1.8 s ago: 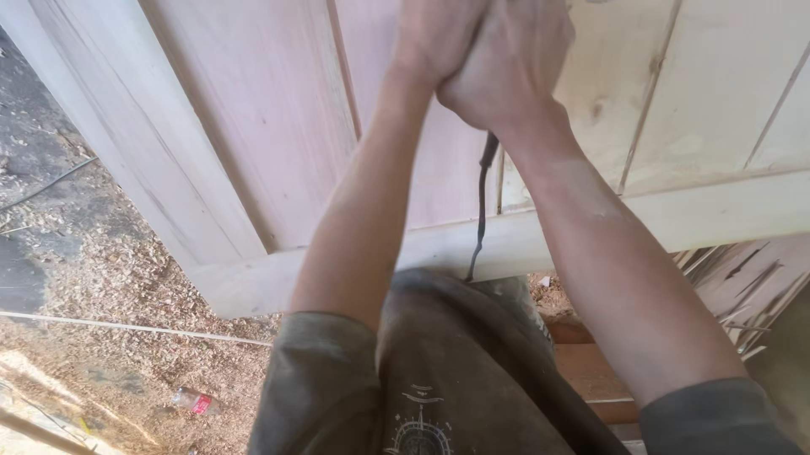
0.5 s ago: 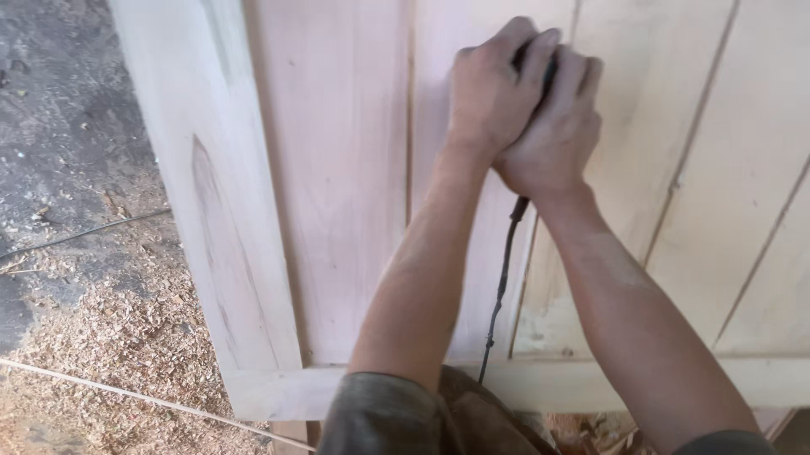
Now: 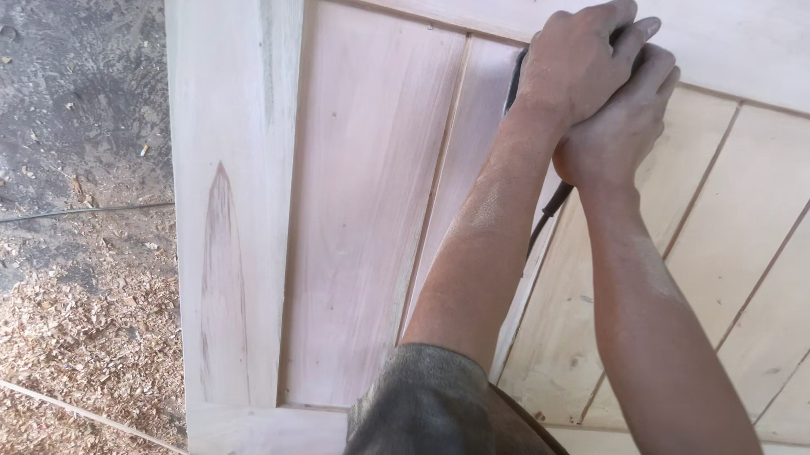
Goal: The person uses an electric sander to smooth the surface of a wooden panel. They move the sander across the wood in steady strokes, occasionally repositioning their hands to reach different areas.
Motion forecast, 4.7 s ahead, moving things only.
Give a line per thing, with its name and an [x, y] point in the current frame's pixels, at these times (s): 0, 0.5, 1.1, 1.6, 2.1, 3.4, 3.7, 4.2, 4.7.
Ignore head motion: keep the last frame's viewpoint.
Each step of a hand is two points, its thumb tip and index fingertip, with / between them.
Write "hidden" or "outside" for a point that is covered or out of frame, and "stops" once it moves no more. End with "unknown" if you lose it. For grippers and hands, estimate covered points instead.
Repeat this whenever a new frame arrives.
blue electric palm sander: [580, 91] [555, 155] [471, 198] [520, 84] [533, 78] [519, 75] [511, 122] [528, 91] [561, 113]
left hand: [663, 17]/[634, 34] [605, 101]/[586, 106] [407, 177]/[401, 166] [404, 209]/[384, 166] [396, 211]/[378, 168] [394, 210]/[375, 168] [392, 209]/[376, 168] [391, 212]/[375, 169] [417, 210]/[377, 166]
right hand: [554, 83]/[635, 52] [525, 161]/[598, 119] [456, 222]/[473, 180] [511, 68]/[550, 39] [525, 59]/[565, 31] [511, 55]/[550, 27] [497, 107]/[535, 81] [521, 80]/[556, 57] [552, 109]/[592, 90]

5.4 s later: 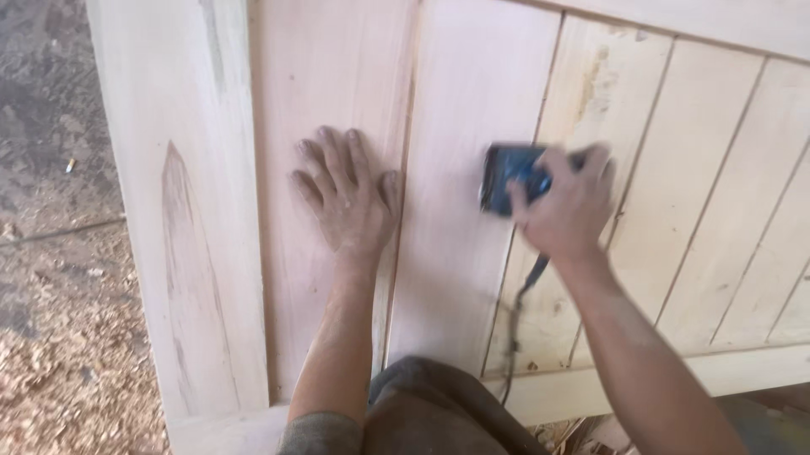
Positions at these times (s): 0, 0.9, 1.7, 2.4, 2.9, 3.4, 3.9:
blue electric palm sander: [525, 179] [522, 82] [463, 245] [464, 300] [459, 228] [442, 361] [438, 362]
left hand: [392, 172]/[349, 133] [381, 164]/[353, 127] [374, 166]/[359, 125] [362, 262]/[365, 222] [367, 255]/[368, 222] [360, 299]/[364, 269] [362, 324]/[362, 293]
right hand: [518, 177]/[544, 158] [516, 73]/[553, 52] [450, 255]/[473, 237] [457, 317]/[479, 308] [476, 242]/[493, 230] [432, 371]/[452, 367] [416, 373]/[431, 362]

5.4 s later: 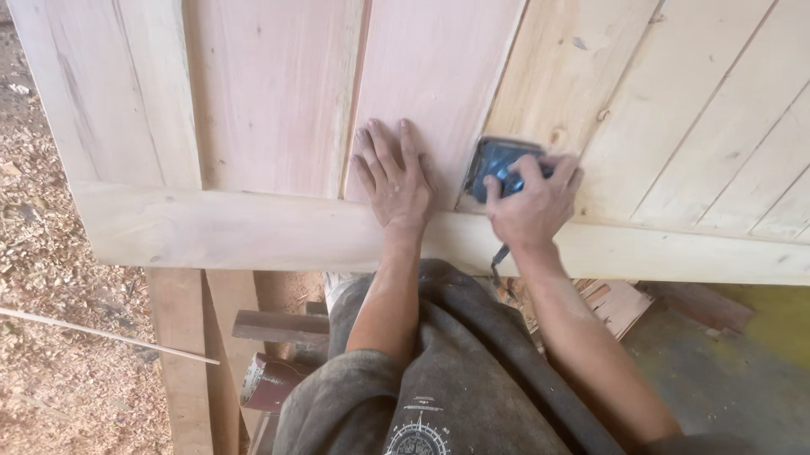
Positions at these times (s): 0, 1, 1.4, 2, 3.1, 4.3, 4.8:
blue electric palm sander: [509, 173] [519, 148] [516, 189] [521, 194] [535, 199] [542, 199] [602, 84]
left hand: [422, 155]/[402, 121] [424, 158]/[403, 123] [426, 155]/[404, 121] [421, 155]/[401, 120] [419, 155]/[398, 123] [424, 156]/[402, 123] [449, 140]/[433, 93]
right hand: [495, 174]/[516, 167] [505, 159]/[531, 151] [500, 195]/[525, 189] [502, 211]/[523, 203] [518, 212]/[541, 208] [532, 208]/[558, 204] [587, 97]/[624, 85]

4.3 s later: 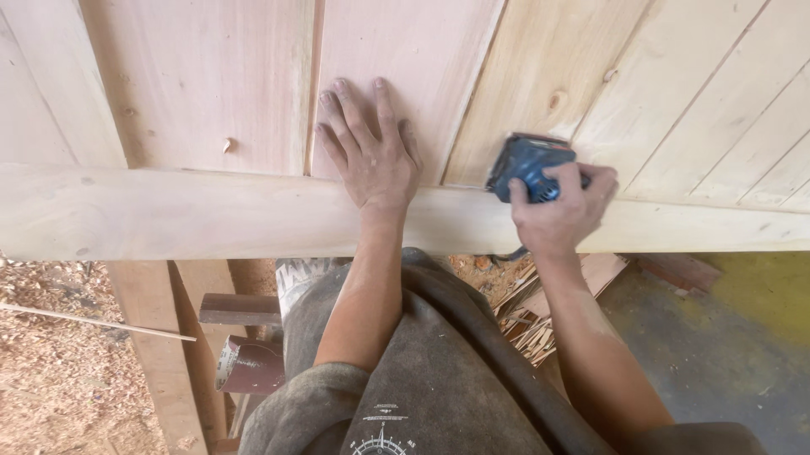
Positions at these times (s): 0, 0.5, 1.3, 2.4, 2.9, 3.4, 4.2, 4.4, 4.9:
blue electric palm sander: [535, 171] [614, 33] [591, 91] [609, 26] outside outside outside outside outside
left hand: [403, 121]/[377, 80] [432, 101]/[413, 43] [468, 22]/outside [467, 31]/outside [464, 24]/outside [465, 28]/outside [469, 7]/outside outside outside
right hand: [524, 181]/[554, 176] [595, 50]/[640, 34] [572, 100]/[605, 89] [596, 26]/[634, 14] outside outside outside outside outside

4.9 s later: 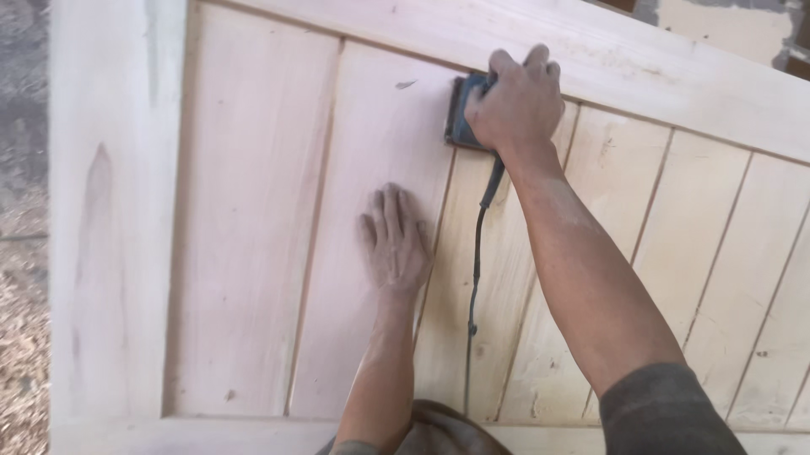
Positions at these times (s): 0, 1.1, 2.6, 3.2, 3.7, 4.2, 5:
blue electric palm sander: [483, 111] [509, 135] [510, 217] [517, 268] [476, 322] [464, 408] [501, 311]
left hand: [422, 222]/[399, 190] [411, 231]/[406, 196] [451, 245]/[427, 194] [521, 288]/[528, 247] [481, 347]/[482, 295] [461, 410]/[469, 382] [502, 336]/[507, 284]
right hand: [478, 91]/[491, 75] [513, 121]/[535, 112] [507, 211]/[525, 196] [504, 271]/[515, 250] [471, 331]/[481, 307] [450, 408]/[459, 384] [499, 308]/[517, 295]

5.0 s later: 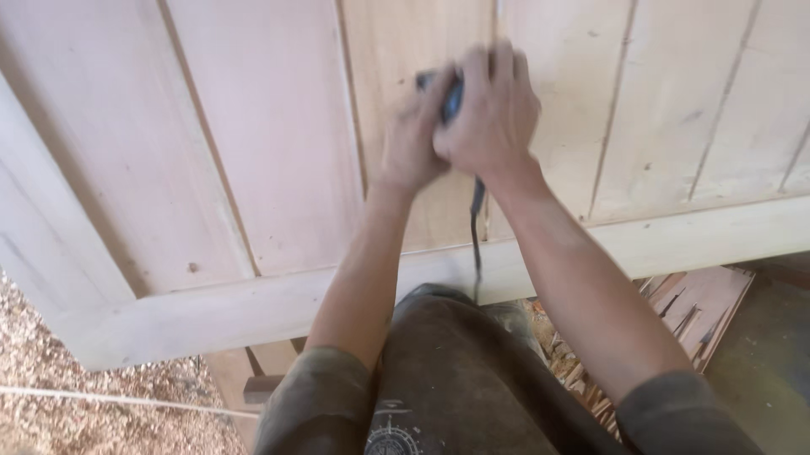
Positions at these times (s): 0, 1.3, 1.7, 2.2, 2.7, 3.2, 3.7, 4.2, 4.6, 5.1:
blue electric palm sander: [452, 101] [560, 203] [591, 169] [567, 211] [546, 217] [586, 55] [609, 1] [589, 82] outside outside
left hand: [468, 138]/[451, 59] [539, 207]/[551, 176] [579, 191]/[590, 146] [554, 228]/[564, 200] [533, 230]/[542, 200] [585, 99]/[583, 21] [607, 50]/outside [577, 121]/[593, 48] outside outside
right hand: [447, 96]/[462, 66] [544, 215]/[564, 174] [580, 184]/[608, 147] [560, 231]/[578, 201] [533, 236]/[553, 203] [585, 61]/[612, 25] [596, 17]/outside [580, 108]/[605, 55] outside outside

